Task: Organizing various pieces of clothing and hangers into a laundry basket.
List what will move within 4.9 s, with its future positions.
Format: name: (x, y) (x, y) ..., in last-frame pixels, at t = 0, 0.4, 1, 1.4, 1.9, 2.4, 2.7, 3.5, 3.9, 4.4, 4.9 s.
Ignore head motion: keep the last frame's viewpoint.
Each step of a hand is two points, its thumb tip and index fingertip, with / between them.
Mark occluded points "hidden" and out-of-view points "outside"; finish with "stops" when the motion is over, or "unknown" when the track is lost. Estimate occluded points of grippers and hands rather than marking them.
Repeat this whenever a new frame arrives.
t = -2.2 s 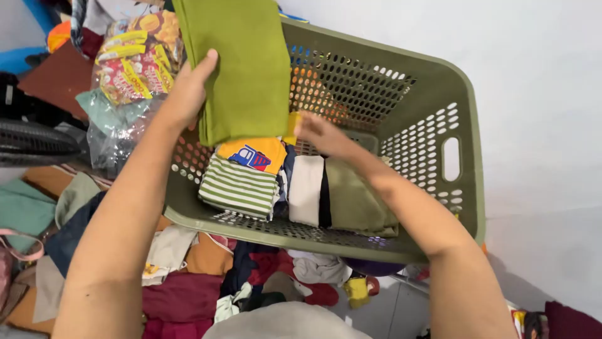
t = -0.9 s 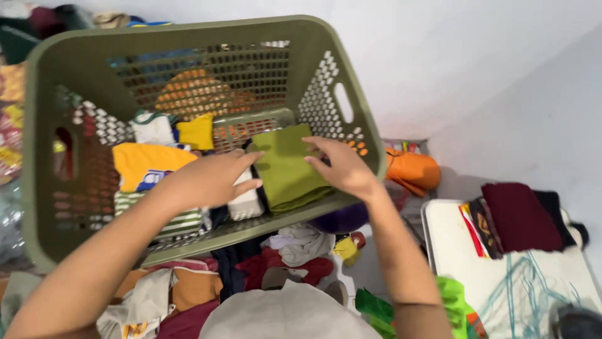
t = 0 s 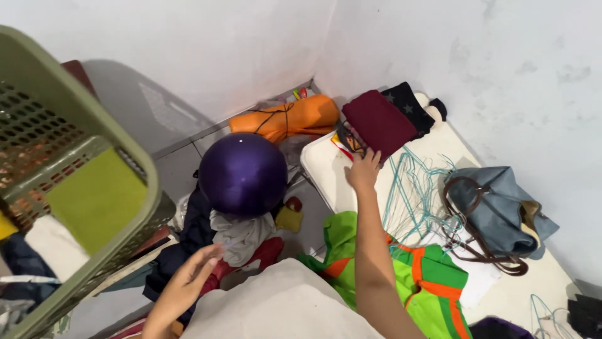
folded maroon cloth: (379, 122) (372, 117) (368, 121) (375, 116) (390, 119) (340, 168) (309, 187) (267, 198) (286, 165) (175, 48) (133, 151)
left hand: (215, 261)/(222, 247) (228, 247)/(230, 238) (244, 245)/(243, 235) (253, 242)/(252, 232) (271, 235)/(275, 226) (294, 166)/(309, 169) (293, 180)/(294, 165) (301, 227)/(288, 193) (227, 268)/(235, 237) outside outside
right hand: (346, 168)/(355, 156) (353, 144)/(368, 114) (355, 139)/(363, 117) (374, 133)/(376, 113) (400, 129)/(409, 116) (360, 176)/(353, 166) (325, 193)/(322, 171) (293, 183)/(280, 188) (301, 166)/(292, 157) (198, 58)/(183, 33) (117, 140)/(111, 126)

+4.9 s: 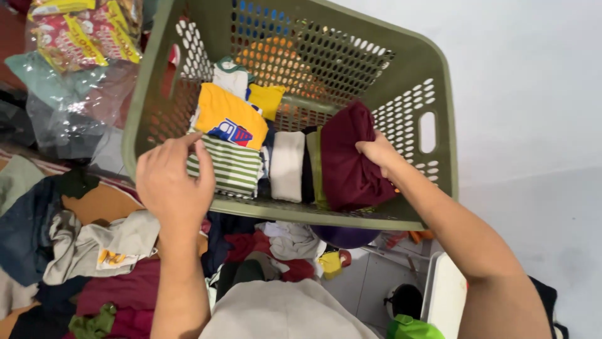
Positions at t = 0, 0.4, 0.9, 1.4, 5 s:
olive-green plastic laundry basket: (293, 113) (297, 120) (281, 127) (283, 123) hidden
left hand: (200, 144)/(199, 142) (193, 140)/(194, 138) (190, 147)/(195, 144) (187, 147)/(191, 146) unknown
right hand: (359, 147)/(360, 133) (360, 162)/(373, 150) (342, 192)/(324, 143) (358, 203)/(332, 146) (463, 291)/(478, 291)

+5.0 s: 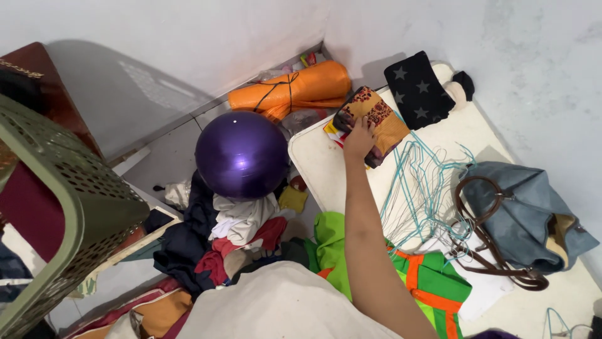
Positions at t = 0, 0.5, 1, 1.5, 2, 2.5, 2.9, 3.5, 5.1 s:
folded blue and brown patterned cloth: (373, 124) (428, 115) (386, 142) (45, 188) outside (102, 235) stops
folded red and yellow striped garment: (333, 132) (333, 132) (333, 132) (333, 132) (333, 132) (333, 132) (333, 132) (333, 132) (403, 153)
olive-green plastic laundry basket: hidden hidden (33, 221) outside outside outside outside outside (95, 230)
right hand: (352, 130)/(362, 116) (439, 114)/(442, 105) (412, 100)/(404, 105) (60, 47)/(80, 42) outside (109, 182)/(78, 151) (163, 244)/(85, 223) (174, 237)/(100, 214) (381, 173)/(394, 139)

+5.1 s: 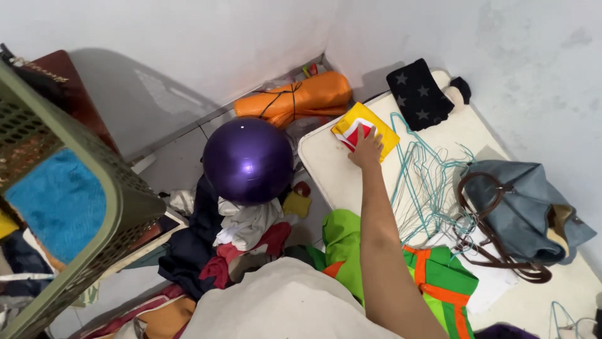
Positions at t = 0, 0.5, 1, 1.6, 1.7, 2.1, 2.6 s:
folded red and yellow striped garment: (364, 132) (365, 126) (336, 141) (301, 87) (275, 65) (56, 153) (107, 179)
olive-green plastic laundry basket: (64, 193) hidden hidden outside outside outside outside
right hand: (348, 155)/(359, 124) (361, 136)/(360, 118) (336, 150)/(337, 139) (318, 79)/(322, 61) (293, 60)/(298, 36) (77, 118)/(71, 99) (134, 165)/(89, 129)

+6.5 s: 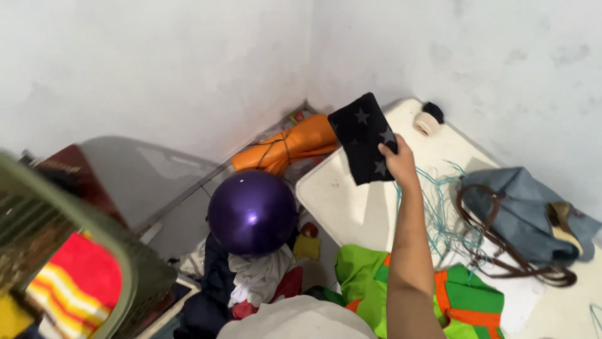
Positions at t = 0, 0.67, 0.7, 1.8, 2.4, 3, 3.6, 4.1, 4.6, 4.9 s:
folded black star-print cloth: (364, 138) (39, 229) outside outside outside outside (27, 242) (46, 241) (24, 240) (11, 258)
olive-green plastic laundry basket: (71, 254) (71, 254) (71, 254) (71, 254) (126, 212) (146, 217) (159, 239) (157, 242) (166, 228) (166, 217)
left hand: (64, 325)/(72, 320) outside/(59, 323) outside/(54, 321) outside outside outside outside outside outside outside
right hand: (380, 145)/(387, 134) (173, 170)/(165, 142) (149, 174)/(140, 143) outside outside (36, 205)/(26, 200) (100, 207)/(101, 201) (124, 206)/(126, 202) (97, 255)/(104, 235) (90, 248)/(110, 229)

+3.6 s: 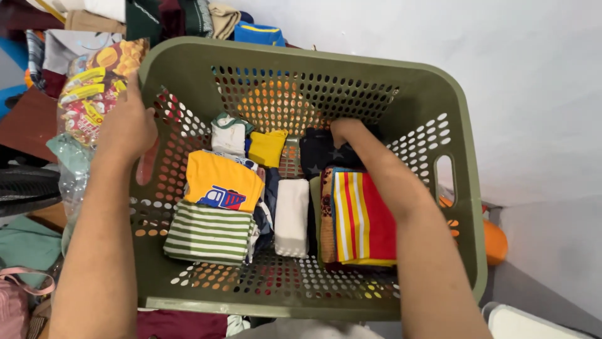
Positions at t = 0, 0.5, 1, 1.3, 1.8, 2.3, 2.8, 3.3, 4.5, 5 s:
folded black star-print cloth: (329, 151) (326, 155) (343, 159) (323, 158) (318, 171) stops
olive-green plastic laundry basket: (301, 179) (299, 180) (313, 179) (322, 174) (345, 158) (336, 150) (321, 115) (345, 113) hidden hidden
blue and white plaid cloth: (36, 57) (36, 57) (36, 57) (36, 57) (36, 57) (36, 57) hidden hidden (80, 83) (86, 78)
left hand: (152, 114)/(128, 72) (151, 117)/(126, 76) (158, 117)/(135, 78) (150, 122)/(131, 78) (158, 121)/(137, 75) (160, 129)/(136, 91) (131, 194)/(100, 155) (144, 186)/(115, 152) (94, 74)/(86, 67) (81, 85)/(67, 85)
right hand: (341, 150)/(342, 143) (345, 162)/(345, 159) (307, 176)/(318, 166) (310, 167)/(322, 164) (336, 159)/(342, 156) (291, 224)/(285, 202) (273, 272)/(290, 275) (281, 268)/(299, 272) unknown

